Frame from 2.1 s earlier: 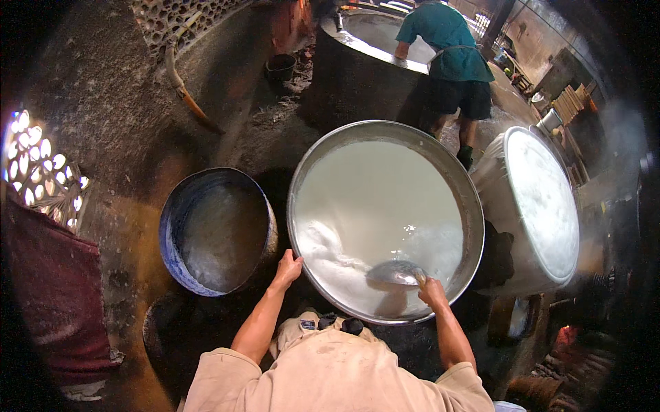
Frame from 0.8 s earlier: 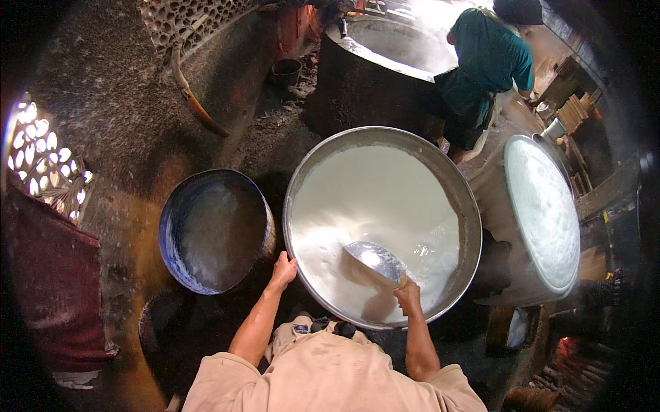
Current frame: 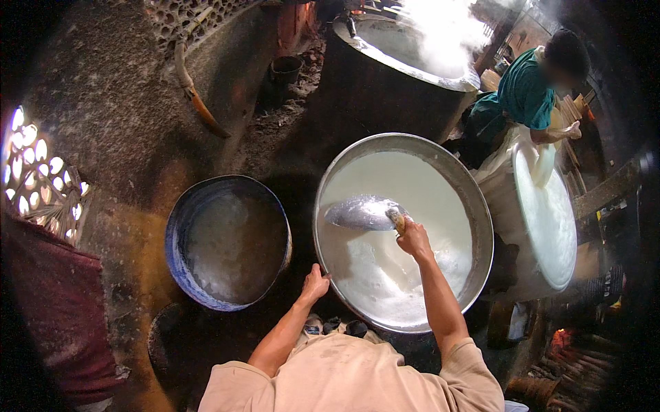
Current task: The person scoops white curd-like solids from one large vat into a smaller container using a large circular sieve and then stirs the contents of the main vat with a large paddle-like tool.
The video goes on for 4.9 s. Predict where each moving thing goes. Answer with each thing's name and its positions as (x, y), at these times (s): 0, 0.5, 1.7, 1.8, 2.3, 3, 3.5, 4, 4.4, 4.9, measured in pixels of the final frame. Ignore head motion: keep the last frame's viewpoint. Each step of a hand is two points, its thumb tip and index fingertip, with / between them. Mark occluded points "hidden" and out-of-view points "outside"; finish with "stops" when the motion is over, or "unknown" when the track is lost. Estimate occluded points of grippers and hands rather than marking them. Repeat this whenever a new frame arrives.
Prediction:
round metal scoop with wooden handle: (364, 214) (391, 261) (428, 251) (416, 256) (376, 273) (366, 229) (406, 276) (454, 277) (436, 248) (385, 269)
left hand: (330, 273)/(321, 270) (326, 272)/(317, 267) (317, 269)/(307, 264) (317, 271)/(308, 265) (325, 273)/(316, 269) (325, 275)/(317, 272) (320, 272)/(313, 268) (315, 268)/(304, 264) (318, 268)/(309, 264) (322, 271)/(317, 270)
right hand: (403, 235)/(404, 220) (418, 278)/(419, 272) (448, 279)/(448, 272) (436, 283)/(437, 278) (405, 304)/(406, 295) (400, 244)/(400, 237) (427, 294)/(427, 282) (488, 301)/(488, 284) (458, 274)/(458, 264) (410, 297)/(411, 287)

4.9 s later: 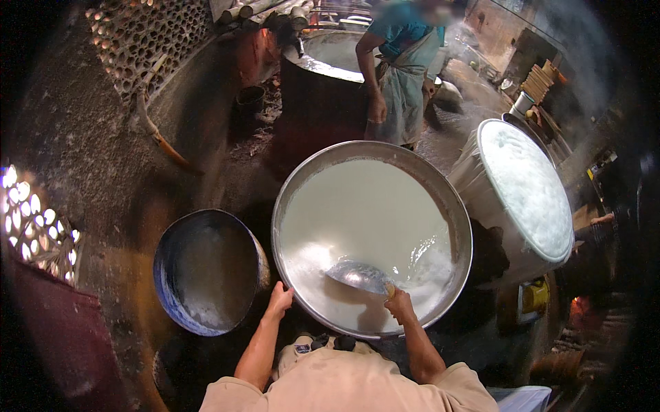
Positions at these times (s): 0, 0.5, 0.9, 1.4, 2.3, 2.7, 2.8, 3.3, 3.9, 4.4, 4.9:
round metal scoop with wooden handle: (358, 277) (322, 275) (344, 200) (207, 259) (230, 298) (212, 296) (213, 293) (271, 256) (379, 258) (371, 264) (241, 242)
left hand: (294, 288)/(289, 287) (283, 284)/(285, 284) (259, 301)/(256, 296) (205, 345)/(199, 344) (207, 342)/(205, 340) (203, 350)/(202, 346) (201, 351)/(202, 347) (201, 327)/(206, 328) (212, 336)/(213, 336) (208, 331)/(206, 329) (195, 351)/(198, 353)
right hand: (388, 301)/(389, 291) (362, 318)/(364, 302) (327, 250)/(333, 257) (228, 305)/(231, 304) (251, 320)/(254, 322) (238, 323)/(241, 321) (242, 323)/(244, 321) (314, 297)/(321, 295) (393, 305)/(397, 306) (350, 306)/(352, 309) (258, 302)/(268, 303)

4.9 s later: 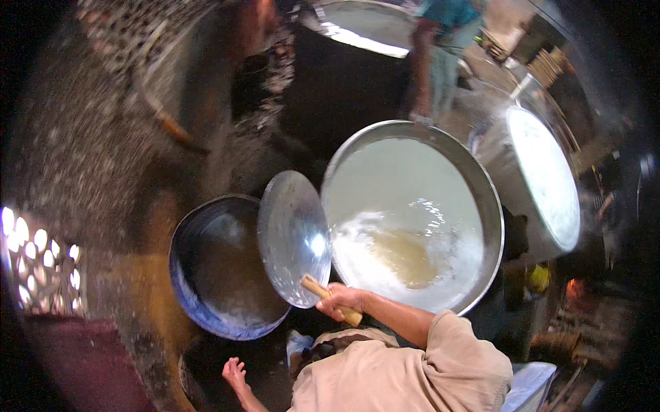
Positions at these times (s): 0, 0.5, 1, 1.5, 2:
round metal scoop with wooden handle: (294, 239) (264, 231) (246, 279) (263, 266) (398, 236)
left hand: (233, 356)/(235, 356) (254, 389)/(254, 390) (256, 407)/(256, 404) (244, 370)/(244, 366) (269, 338)/(266, 336)
right hand: (320, 306)/(330, 305) (297, 243)/(299, 248) (270, 310)/(272, 309) (315, 302)/(319, 300) (427, 283)/(430, 284)

